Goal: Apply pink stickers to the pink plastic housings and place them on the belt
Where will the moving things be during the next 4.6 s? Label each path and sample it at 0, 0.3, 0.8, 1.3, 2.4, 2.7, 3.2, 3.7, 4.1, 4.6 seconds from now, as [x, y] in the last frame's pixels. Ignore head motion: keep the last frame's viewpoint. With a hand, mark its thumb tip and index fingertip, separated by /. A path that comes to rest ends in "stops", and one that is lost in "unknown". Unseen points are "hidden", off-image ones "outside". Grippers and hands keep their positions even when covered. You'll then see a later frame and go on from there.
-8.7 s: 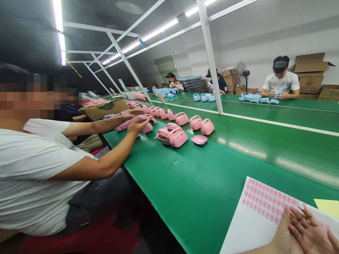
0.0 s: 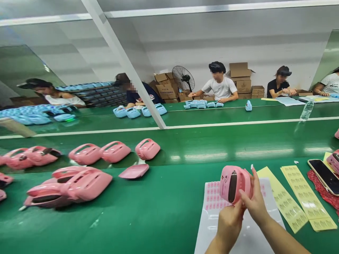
pink plastic housing with handle: [235, 184] [239, 206] [229, 224] [226, 220] [225, 218] [229, 218] [231, 215] [244, 212] [244, 212] [240, 212]
left hand: [245, 208]/[245, 203] [228, 224]/[227, 217] [211, 215]/[228, 207] [209, 214]/[215, 203] [208, 214]/[214, 202] [210, 212]/[216, 200] [216, 206]/[222, 194] [233, 201]/[231, 193] [234, 203]/[230, 193] [234, 204]/[227, 193]
right hand: [241, 192]/[252, 169] [252, 199]/[257, 171] [267, 183]/[265, 182] [275, 188]/[276, 192] [277, 180]/[278, 184] [276, 179]/[278, 184] [277, 180]/[280, 184] [251, 203]/[256, 208] [248, 206]/[252, 210] [256, 193]/[256, 197]

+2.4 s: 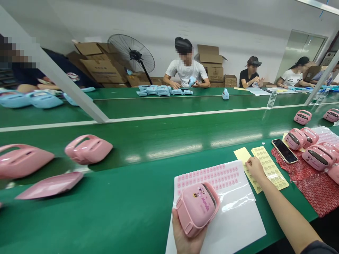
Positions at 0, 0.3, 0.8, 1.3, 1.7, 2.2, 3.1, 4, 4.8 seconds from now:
pink plastic housing with handle: [198, 208] [201, 207] [204, 203] [216, 196] [217, 197] [213, 197] [198, 197] [202, 196] [203, 196]
left hand: [177, 210]/[183, 196] [179, 207]/[186, 194] [186, 200]/[192, 186] [204, 190]/[203, 182] [205, 191]/[202, 183] [205, 192]/[198, 183] [188, 199]/[197, 186] [193, 198]/[204, 184] [192, 197]/[200, 185]
right hand: [247, 162]/[248, 166] [247, 162]/[248, 165] [247, 162]/[250, 165] [223, 186]/[228, 189] [220, 190]/[224, 193] [228, 176]/[228, 180] [218, 179]/[222, 170] [213, 189]/[216, 181] [225, 195]/[219, 179]

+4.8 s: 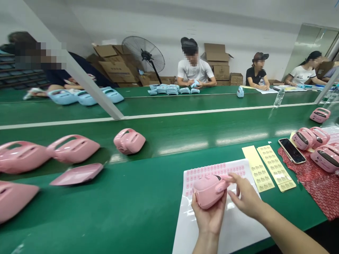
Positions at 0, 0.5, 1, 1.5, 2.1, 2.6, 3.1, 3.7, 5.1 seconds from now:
pink plastic housing with handle: [210, 190] [228, 201] [229, 203] [228, 203] [229, 205] [226, 145] [231, 130] [240, 126] [240, 126]
pink plastic housing with handle: [130, 141] [130, 141] [130, 141] [130, 141] [130, 141] [130, 141] [130, 141] [137, 137] [222, 188]
left hand: [199, 191]/[207, 181] [225, 221]/[220, 189] [224, 221]/[220, 189] [225, 220]/[223, 188] [226, 227]/[222, 189] [215, 200]/[215, 191] [196, 190]/[196, 191] [140, 136]/[142, 137] [194, 195]/[203, 185]
right hand: [231, 191]/[226, 175] [234, 193]/[224, 175] [235, 195]/[218, 179] [238, 195]/[219, 181] [227, 186]/[225, 167] [234, 142]/[236, 132] [235, 131]/[242, 123] [225, 181]/[228, 174] [263, 162]/[262, 164]

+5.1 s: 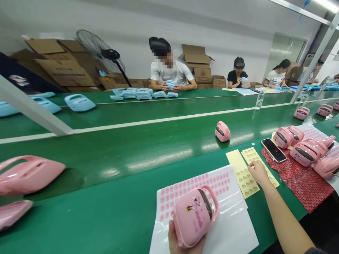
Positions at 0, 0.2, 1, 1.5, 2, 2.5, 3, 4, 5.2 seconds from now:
pink plastic housing with handle: [194, 215] [194, 214] [194, 214] [202, 210] [203, 210] [199, 211] [186, 217] [182, 215] [203, 225]
left hand: [171, 219]/[183, 205] [169, 219]/[177, 206] [176, 218]/[180, 201] [195, 206]/[187, 196] [195, 206]/[187, 197] [189, 207]/[185, 198] [171, 221]/[176, 206] [174, 217]/[189, 197] [207, 249]/[193, 207]
right hand: [248, 166]/[248, 168] [249, 168]/[249, 170] [248, 167]/[250, 171] [209, 201]/[213, 205] [210, 204]/[213, 206] [221, 179]/[219, 178] [207, 179]/[200, 176] [198, 204]/[201, 199] [211, 207]/[200, 181]

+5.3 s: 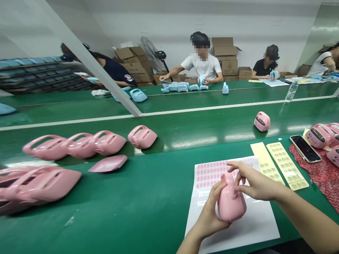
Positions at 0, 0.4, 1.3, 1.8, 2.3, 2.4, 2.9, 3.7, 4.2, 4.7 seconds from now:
pink plastic housing with handle: [231, 200] [232, 202] [231, 204] [230, 204] [230, 202] [231, 201] [232, 176] [239, 124] stops
pink plastic housing with handle: [142, 137] [142, 137] [142, 137] [142, 137] [142, 137] [142, 137] [142, 137] [142, 137] [142, 137] [161, 133]
left hand: [230, 218]/[225, 184] [226, 219]/[228, 187] [228, 220]/[226, 187] [229, 222]/[225, 188] [234, 220]/[226, 188] [233, 220]/[226, 188] [225, 198]/[218, 174] [235, 201]/[236, 194] [173, 153]/[172, 149] [162, 129]/[165, 132]
right hand: [238, 189]/[225, 165] [238, 192]/[222, 169] [238, 198]/[218, 177] [241, 196]/[231, 177] [241, 224]/[228, 212] [243, 221]/[234, 210] [240, 160]/[240, 151] [242, 124]/[247, 115] [231, 186]/[230, 171] [229, 187]/[227, 169]

